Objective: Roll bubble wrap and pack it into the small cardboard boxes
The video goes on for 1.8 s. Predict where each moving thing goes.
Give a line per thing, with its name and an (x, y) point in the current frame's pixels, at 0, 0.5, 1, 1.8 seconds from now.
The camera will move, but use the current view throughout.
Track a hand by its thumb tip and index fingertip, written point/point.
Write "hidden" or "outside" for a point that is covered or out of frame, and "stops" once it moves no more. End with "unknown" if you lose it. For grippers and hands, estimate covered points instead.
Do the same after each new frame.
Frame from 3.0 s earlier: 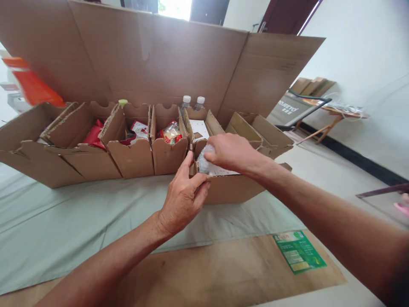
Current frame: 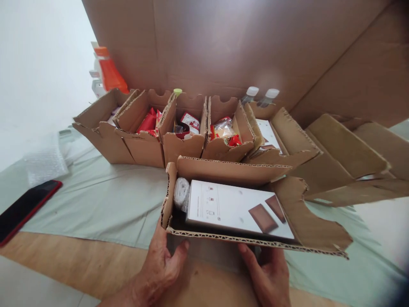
rolled bubble wrap: (181, 194) (182, 191) (183, 188) (193, 212)
small cardboard box holding a white carton: (240, 209) (237, 205) (238, 205) (279, 253)
right hand: (240, 242)/(249, 236) (239, 240)/(251, 231) (240, 240)/(250, 228) (264, 284)/(275, 262)

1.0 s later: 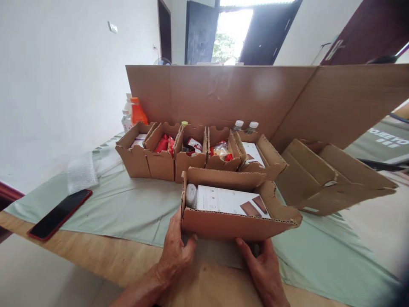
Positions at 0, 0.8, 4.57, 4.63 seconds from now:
rolled bubble wrap: (191, 195) (200, 213) hidden hidden
small cardboard box holding a white carton: (235, 207) (267, 241) (322, 217) (322, 213)
left hand: (191, 233)/(187, 213) (191, 260)/(185, 229) outside/(321, 273) outside/(320, 265)
right hand: (238, 235)/(247, 228) (260, 270)/(269, 256) (337, 217)/(324, 214) (348, 219)/(324, 213)

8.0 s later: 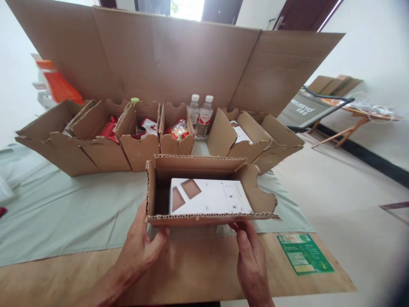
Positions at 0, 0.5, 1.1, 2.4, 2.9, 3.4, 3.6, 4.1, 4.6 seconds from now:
small cardboard box holding a white carton: (208, 194) (208, 186) (225, 184) (218, 178) stops
wide bubble wrap sheet: hidden hidden hidden outside outside (25, 223) (83, 254) (125, 240) (116, 240)
left hand: (163, 221)/(163, 199) (168, 211)/(162, 189) (180, 214)/(176, 187) (143, 223)/(151, 205) outside unknown
right hand: (237, 228)/(231, 213) (235, 215)/(236, 201) (243, 213)/(244, 200) unknown

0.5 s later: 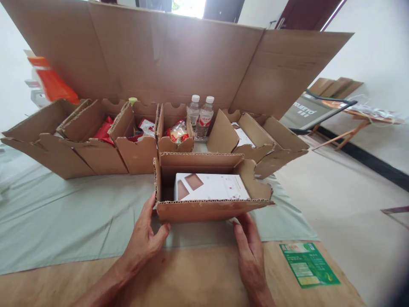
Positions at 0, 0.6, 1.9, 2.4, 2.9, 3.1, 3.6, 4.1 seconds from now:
small cardboard box holding a white carton: (208, 191) (226, 190) (218, 183) stops
wide bubble wrap sheet: hidden hidden outside outside (4, 236) (66, 276) (115, 257) (105, 257)
left hand: (166, 219)/(160, 194) (178, 222)/(175, 193) (138, 233)/(147, 213) outside unknown
right hand: (236, 224)/(237, 209) (245, 223)/(246, 207) unknown

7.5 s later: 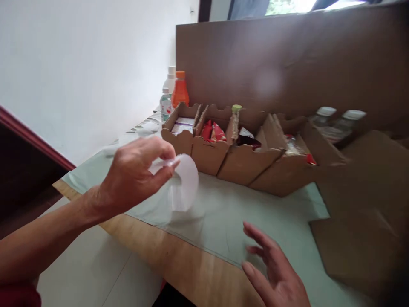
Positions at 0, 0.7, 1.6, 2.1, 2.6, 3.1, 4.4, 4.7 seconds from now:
narrow bubble wrap strip: (183, 181) (254, 267) (262, 266) (268, 295) (270, 285) (264, 260) (263, 271) (263, 263)
left hand: (174, 159)/(171, 165) (216, 215)/(213, 208) (221, 238)/(223, 233) (223, 223)/(222, 220) outside (242, 272)/(246, 247) (247, 275)/(256, 266) (241, 270)/(243, 254)

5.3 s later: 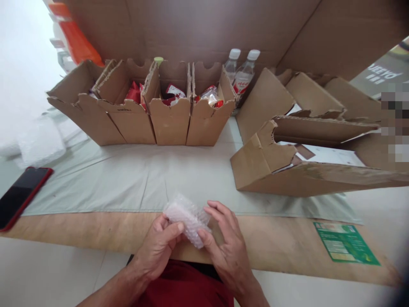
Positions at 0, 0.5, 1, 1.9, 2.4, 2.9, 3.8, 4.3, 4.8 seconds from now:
small cardboard box holding a white carton: (320, 160) (320, 160) (320, 160) (320, 160) (320, 160) (315, 184) (239, 166) (246, 158) (262, 144)
narrow bubble wrap strip: (187, 219) (204, 227) outside (279, 164) (259, 174) (243, 183) (197, 188) hidden hidden
left hand: (187, 220)/(187, 214) (202, 221)/(191, 218) (314, 187)/(324, 161) (281, 172)/(291, 175) (257, 189)/(255, 157) unknown
right hand: (202, 227)/(202, 210) (215, 246)/(213, 220) outside (282, 162)/(276, 166) outside (320, 214)/(325, 208) (278, 180)/(271, 162) (279, 157)/(272, 138) unknown

